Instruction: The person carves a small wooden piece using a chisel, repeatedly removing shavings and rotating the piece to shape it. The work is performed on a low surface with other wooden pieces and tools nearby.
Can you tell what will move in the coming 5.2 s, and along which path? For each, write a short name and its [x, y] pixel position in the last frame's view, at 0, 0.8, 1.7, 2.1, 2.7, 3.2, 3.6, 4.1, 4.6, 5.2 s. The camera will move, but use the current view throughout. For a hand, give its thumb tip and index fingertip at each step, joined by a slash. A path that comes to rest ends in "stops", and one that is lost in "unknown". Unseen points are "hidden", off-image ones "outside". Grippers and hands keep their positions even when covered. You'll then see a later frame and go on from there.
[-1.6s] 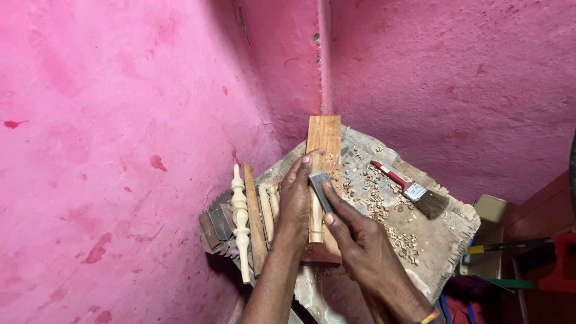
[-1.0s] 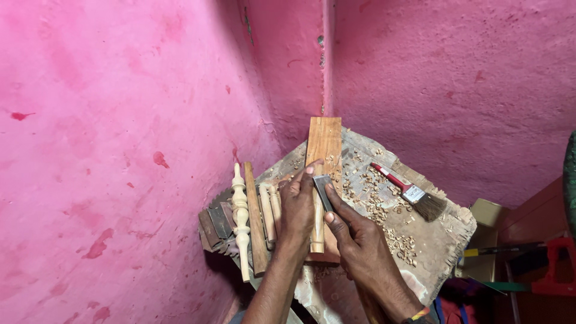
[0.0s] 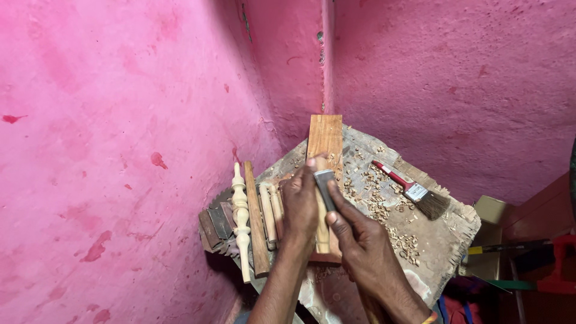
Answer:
small carved wooden dowel: [321, 211] [321, 216] [318, 206] [320, 208] [373, 243] [328, 207] [322, 209] [359, 236] [322, 210] [352, 234]
chisel with wooden handle: [328, 196] [330, 194] [330, 195] [327, 197] [404, 213] [357, 186] [331, 196] [392, 161] [334, 194] [371, 172]
left hand: [309, 164]/[326, 159] [309, 172]/[327, 179] [306, 162]/[319, 166] [310, 166]/[322, 162] [361, 191]/[374, 191] [321, 166]/[329, 166] [312, 166]/[321, 167] [352, 186]/[365, 188] [310, 167]/[320, 169] [336, 180]/[351, 183]
right hand: [328, 218]/[331, 187] [328, 211]/[333, 189] [330, 215]/[334, 186] [325, 215]/[330, 186] [403, 151]/[385, 166] [356, 201]/[360, 177] [331, 215]/[336, 188] [386, 165]/[386, 146] [335, 211]/[337, 185] [365, 178]/[367, 157]

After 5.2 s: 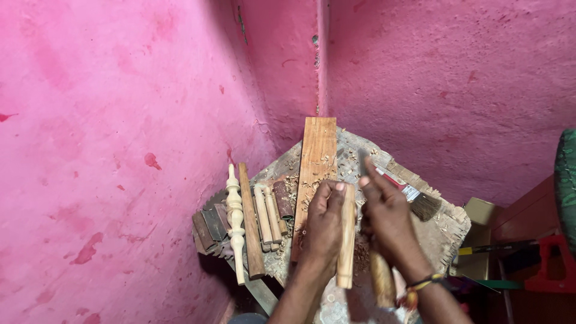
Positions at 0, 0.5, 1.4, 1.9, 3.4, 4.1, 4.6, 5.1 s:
small carved wooden dowel: [347, 235] [310, 208] [331, 207] [320, 206] [318, 208] [315, 204] [327, 212] [346, 231]
chisel with wooden handle: [364, 173] [322, 199] [359, 183] [329, 195] [326, 198] [405, 183] [394, 231] [399, 234]
left hand: [330, 181]/[345, 184] [297, 163]/[319, 169] [321, 170]/[333, 161] [311, 163]/[325, 155] [306, 168]/[320, 165] [306, 166]/[326, 166] [330, 184]/[347, 174] [367, 204]/[368, 197]
right hand: [359, 179]/[361, 159] [325, 219]/[327, 191] [358, 197]/[362, 174] [328, 216]/[332, 187] [329, 215]/[331, 192] [397, 191]/[411, 165] [391, 192]/[381, 180] [390, 188]/[384, 198]

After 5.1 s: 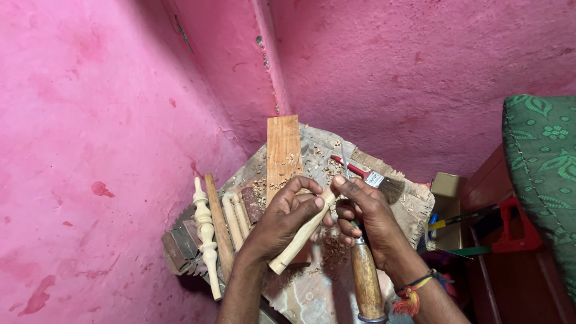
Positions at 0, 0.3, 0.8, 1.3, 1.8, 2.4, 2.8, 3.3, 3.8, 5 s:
small carved wooden dowel: [304, 230] [299, 209] [291, 171] [215, 181] [218, 179] [225, 180] [224, 184] [219, 182] [214, 185] [220, 187]
chisel with wooden handle: [355, 225] [358, 229] [336, 226] [245, 232] [241, 233] [242, 232] [242, 227] [241, 230] [238, 233] [242, 229]
left hand: [319, 201]/[323, 193] [304, 191]/[322, 189] [293, 166]/[304, 170] [200, 166]/[197, 146] [199, 161]/[200, 143] [204, 162]/[204, 148] [203, 167]/[203, 150] [200, 166]/[199, 149] [192, 168]/[193, 153] [196, 168]/[196, 153]
right hand: [340, 180]/[338, 191] [343, 190]/[337, 191] [324, 192]/[312, 200] [244, 252]/[248, 214] [241, 254]/[244, 222] [243, 249]/[248, 220] [242, 249]/[247, 220] [243, 249]/[246, 221] [239, 255]/[242, 227] [244, 249]/[248, 224]

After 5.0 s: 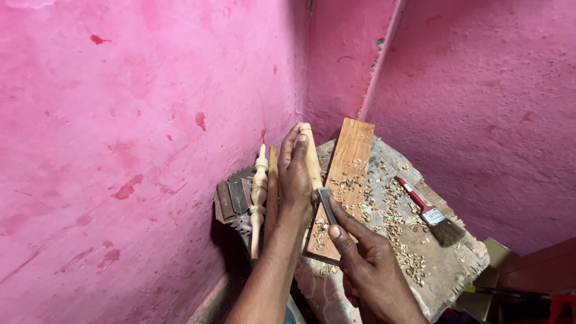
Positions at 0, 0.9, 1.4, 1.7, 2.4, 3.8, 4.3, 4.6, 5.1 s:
small carved wooden dowel: [311, 162] [312, 161] [312, 161] [312, 157] [317, 161] [311, 162] [313, 162] [317, 165] [327, 168]
chisel with wooden handle: [328, 211] [325, 213] [324, 210] [321, 207] [328, 205] [323, 214] [322, 207] [325, 209] [384, 238]
left hand: [302, 137]/[302, 122] [306, 135]/[308, 122] [304, 137]/[308, 123] [301, 137]/[303, 120] [305, 140]/[307, 123] [303, 138]/[310, 125] [302, 139]/[314, 128] [307, 140]/[318, 132] [323, 146]/[319, 136]
right hand: [330, 229]/[330, 208] [329, 237]/[328, 210] [329, 231]/[327, 206] [326, 229]/[327, 201] [325, 221]/[329, 195] [326, 233]/[326, 200] [326, 228]/[325, 202] [326, 231]/[325, 204] [382, 217]/[380, 198]

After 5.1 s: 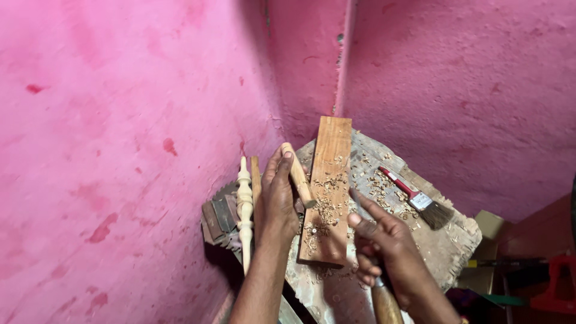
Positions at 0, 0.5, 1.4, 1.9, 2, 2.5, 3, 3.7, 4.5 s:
small carved wooden dowel: [299, 176] [360, 199] [391, 185] [379, 210] [374, 208] [344, 190] [317, 176] [331, 184] [336, 179]
chisel with wooden handle: [362, 236] [389, 247] [431, 236] [411, 256] [402, 257] [382, 240] [383, 242] [391, 266] [386, 255]
left hand: [289, 156]/[287, 147] [353, 175]/[338, 165] [384, 165]/[383, 165] [368, 174]/[355, 174] [353, 175]/[354, 175] [321, 175]/[329, 171] [299, 158]/[306, 162] [311, 164]/[318, 163] [327, 153]/[340, 155]
right hand: [353, 216]/[353, 196] [380, 202]/[373, 218] [447, 181]/[420, 191] [399, 209]/[392, 216] [395, 211]/[385, 216] [381, 189]/[364, 200] [380, 198]/[350, 210] [389, 213]/[360, 218] [382, 207]/[371, 208]

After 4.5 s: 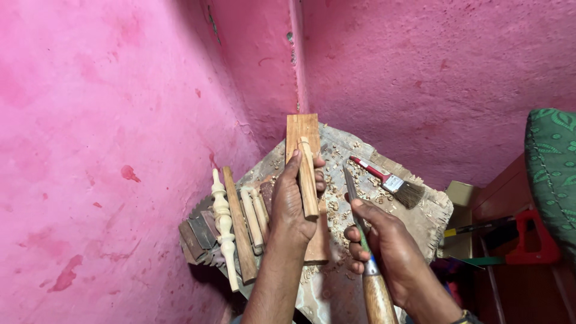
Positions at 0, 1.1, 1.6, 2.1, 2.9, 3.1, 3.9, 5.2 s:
small carved wooden dowel: [308, 178] [321, 187] [306, 182] [337, 189] [307, 176] [308, 179] [321, 259] [318, 247]
chisel with wooden handle: [366, 248] [335, 193] [318, 200] [377, 217] [321, 198] [323, 196] [368, 247] [355, 307]
left hand: [294, 153]/[309, 154] [308, 159]/[314, 141] [291, 153]/[295, 140] [323, 163]/[327, 147] [295, 147]/[301, 134] [297, 160]/[299, 150] [310, 257]/[313, 242] [316, 251]/[320, 249]
right hand: [355, 201]/[346, 203] [333, 204]/[336, 176] [323, 216]/[324, 193] [371, 174]/[369, 155] [324, 214]/[323, 191] [329, 218]/[327, 190] [345, 235]/[343, 233] outside/[358, 297]

